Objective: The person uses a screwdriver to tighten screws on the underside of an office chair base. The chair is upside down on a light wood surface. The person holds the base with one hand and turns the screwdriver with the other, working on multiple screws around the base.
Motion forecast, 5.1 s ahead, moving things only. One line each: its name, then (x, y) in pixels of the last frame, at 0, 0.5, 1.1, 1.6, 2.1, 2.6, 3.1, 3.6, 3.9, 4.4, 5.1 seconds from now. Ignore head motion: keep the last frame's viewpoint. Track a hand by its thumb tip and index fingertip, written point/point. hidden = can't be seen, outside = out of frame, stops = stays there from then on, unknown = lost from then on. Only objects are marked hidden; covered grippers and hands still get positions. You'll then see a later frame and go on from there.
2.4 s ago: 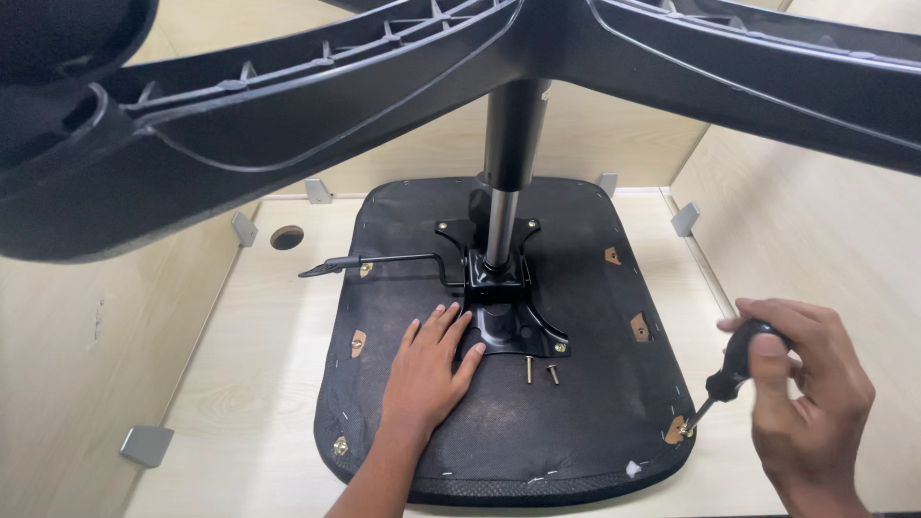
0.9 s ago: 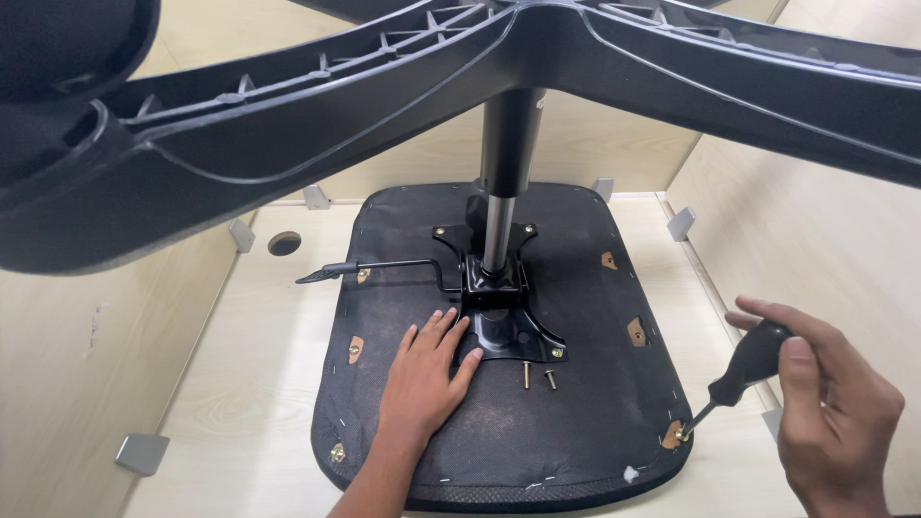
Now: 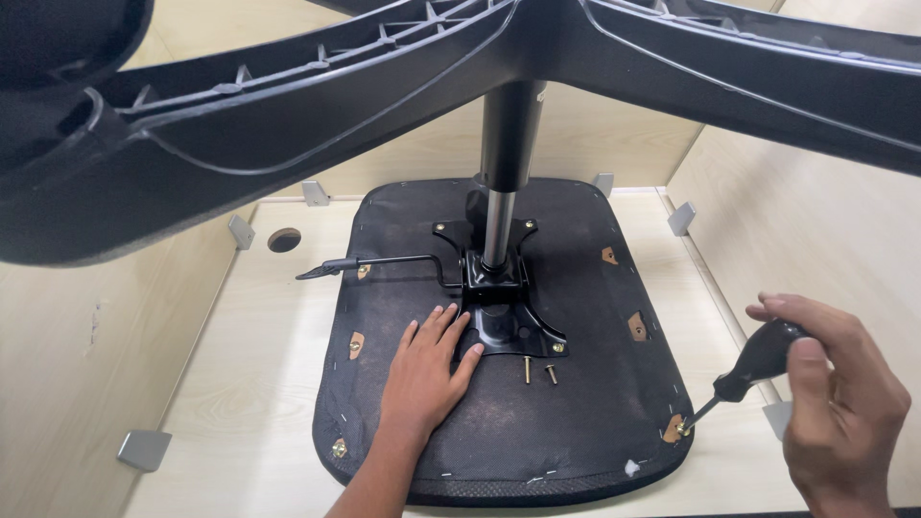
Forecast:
right hand: (795, 330)/(776, 309) (762, 335)/(772, 310) (790, 335)/(765, 305) (788, 335)/(766, 311) (787, 332)/(763, 302) (798, 331)/(775, 300) (788, 333)/(785, 299) (773, 334)/(777, 316) (795, 335)/(772, 307) (765, 343)/(771, 317) (796, 342)/(769, 324)

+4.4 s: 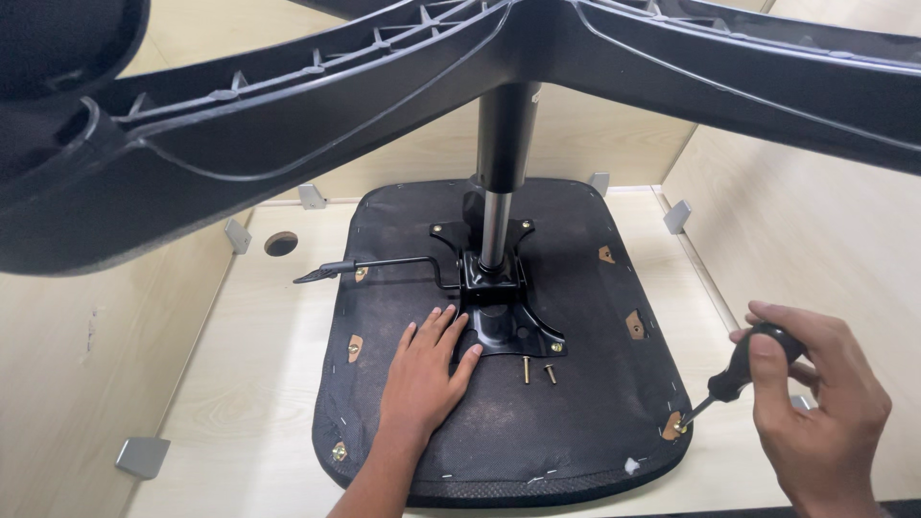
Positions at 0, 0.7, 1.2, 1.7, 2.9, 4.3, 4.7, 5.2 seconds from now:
right hand: (759, 339)/(764, 314) (789, 338)/(763, 321) (782, 344)/(764, 302) (799, 346)/(785, 296) (779, 332)/(761, 296) (762, 329)/(751, 299) (770, 331)/(757, 292) (754, 330)/(749, 302)

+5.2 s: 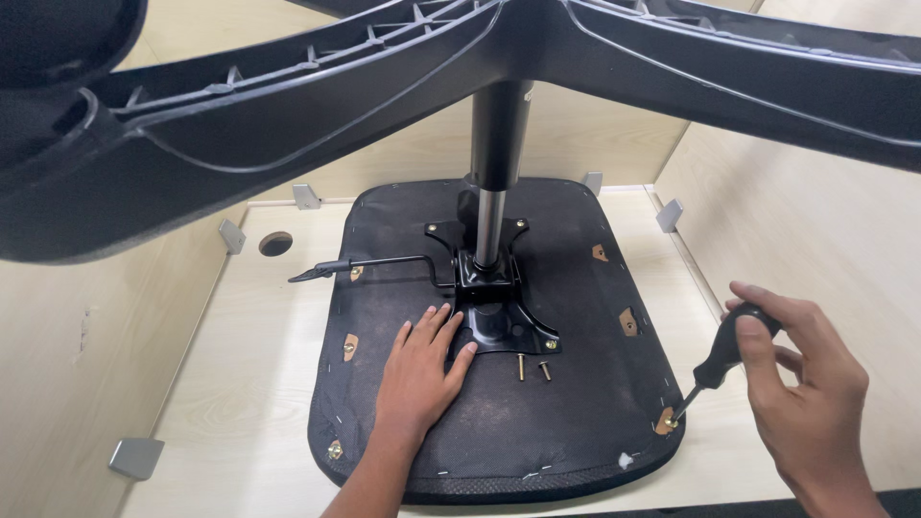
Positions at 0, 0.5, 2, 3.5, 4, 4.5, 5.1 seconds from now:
right hand: (745, 322)/(742, 294) (727, 330)/(742, 307) (769, 329)/(738, 290) (752, 330)/(755, 304) (746, 332)/(752, 310) (760, 331)/(752, 308) (752, 336)/(753, 316)

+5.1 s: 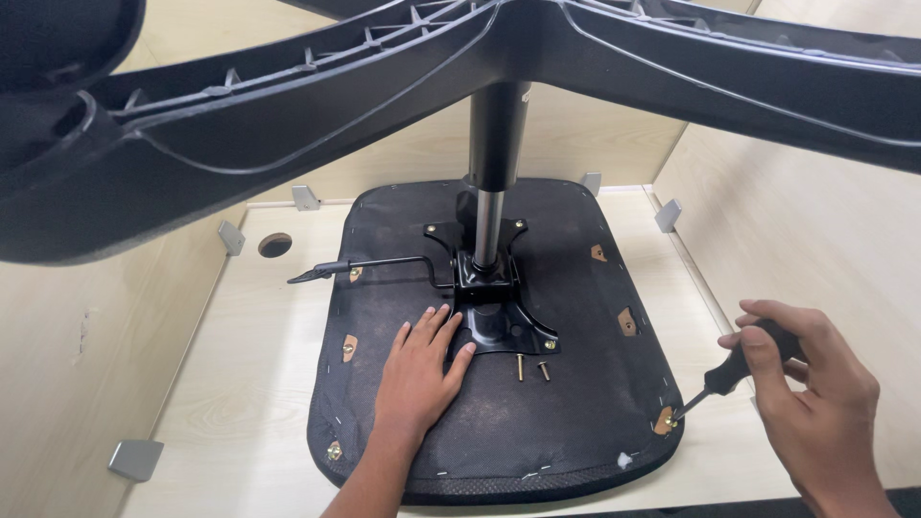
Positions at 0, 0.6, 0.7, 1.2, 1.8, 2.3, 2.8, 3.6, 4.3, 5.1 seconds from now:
black-handled screwdriver: (728, 370) (725, 367) (723, 369) (722, 360) (724, 357) (725, 358) (717, 359) (730, 354) (701, 369) (678, 392)
long brass screw: (520, 367) (520, 367) (520, 367) (520, 367) (520, 367) (520, 367) (520, 367) (520, 367) (555, 347) (590, 328)
right hand: (749, 335)/(750, 315) (735, 331)/(754, 308) (768, 326)/(755, 303) (735, 324)/(767, 296) (780, 323)/(757, 285) (737, 321)/(764, 296) (751, 327)/(752, 293) (726, 319)/(785, 290) (647, 262)/(643, 271) (598, 330)/(604, 333)

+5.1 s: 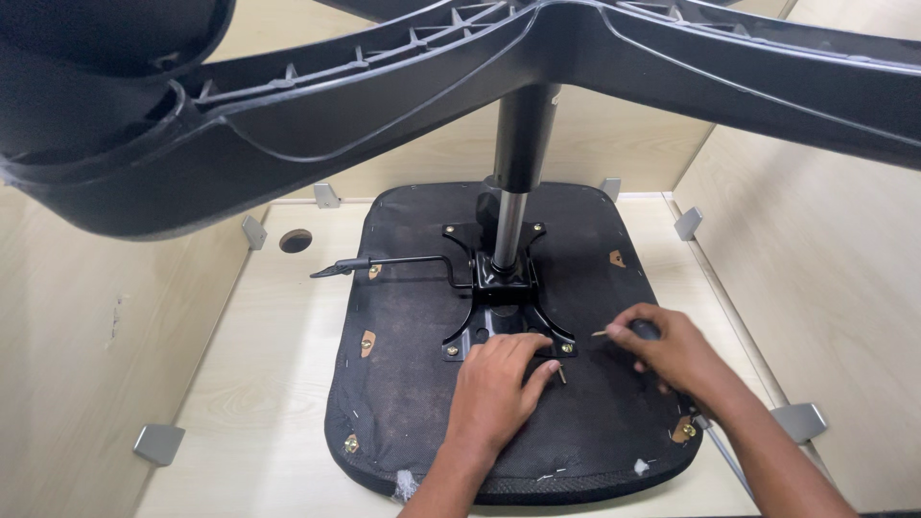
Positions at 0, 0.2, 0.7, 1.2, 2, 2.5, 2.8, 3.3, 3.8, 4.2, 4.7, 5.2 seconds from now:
black-handled screwdriver: (688, 399) (728, 387) (713, 380) (710, 384) (718, 357) (661, 303) (658, 311) (734, 278) (732, 273) (726, 273) (712, 268) (706, 266)
long brass screw: (602, 332) (651, 325) stops
left hand: (556, 367)/(544, 345) (523, 377)/(518, 349) (517, 375)/(512, 349) (517, 373)/(511, 350) (518, 366)/(510, 339) (514, 365)/(504, 330) stops
right hand: (609, 335)/(614, 338) (654, 324)/(666, 324) (647, 326)/(661, 330) (641, 311)/(662, 332) (698, 288)/(701, 267) (656, 281)/(694, 239) (648, 308)/(694, 243) (742, 269)/(803, 226) (736, 258)/(789, 211) (727, 259)/(780, 214) (739, 252)/(760, 207) (723, 230)/(750, 196)

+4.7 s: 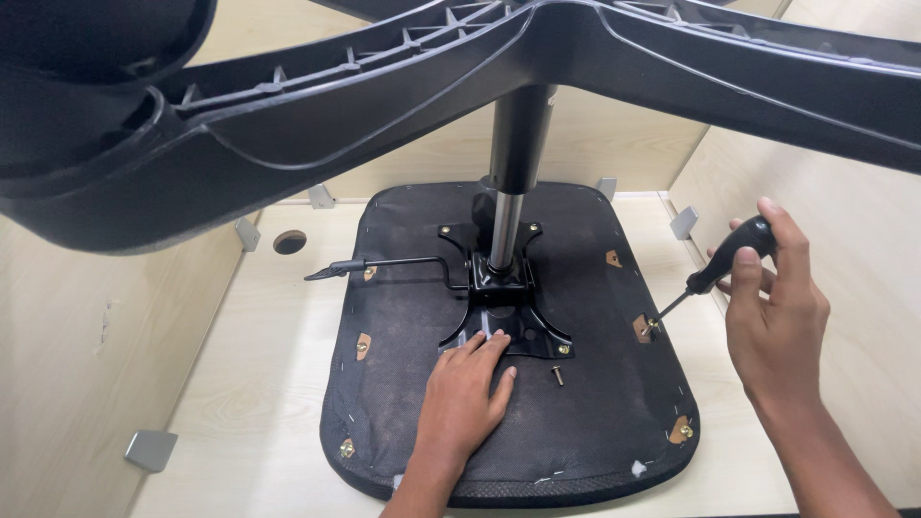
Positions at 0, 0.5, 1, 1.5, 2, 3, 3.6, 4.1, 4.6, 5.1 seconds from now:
right hand: (740, 254)/(761, 209) (724, 233)/(751, 199) (727, 232)/(743, 196) (720, 244)/(749, 189) (719, 237)/(743, 198) (704, 230)/(727, 204) (737, 226)/(730, 196) (741, 226)/(736, 197) (716, 225)/(733, 202) (724, 216)/(728, 197)

